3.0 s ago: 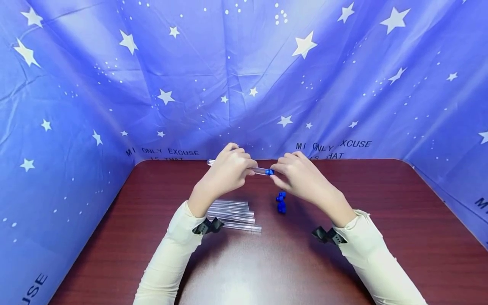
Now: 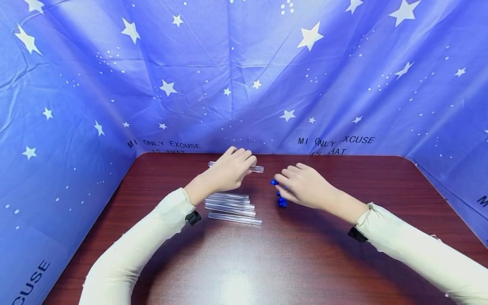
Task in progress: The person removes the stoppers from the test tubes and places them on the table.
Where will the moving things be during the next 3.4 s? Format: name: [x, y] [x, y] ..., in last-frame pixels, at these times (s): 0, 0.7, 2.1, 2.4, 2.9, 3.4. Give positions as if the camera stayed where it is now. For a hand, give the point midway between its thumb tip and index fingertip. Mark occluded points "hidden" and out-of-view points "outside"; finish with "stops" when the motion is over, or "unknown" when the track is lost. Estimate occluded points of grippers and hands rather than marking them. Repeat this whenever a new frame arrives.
clear test tube: [236, 167] [233, 175] [227, 190] stops
blue stopper: [274, 182] [279, 202] [284, 212] stops
left hand: [258, 168] [254, 177] [241, 192] stops
right hand: [286, 184] [290, 203] [294, 214] stops

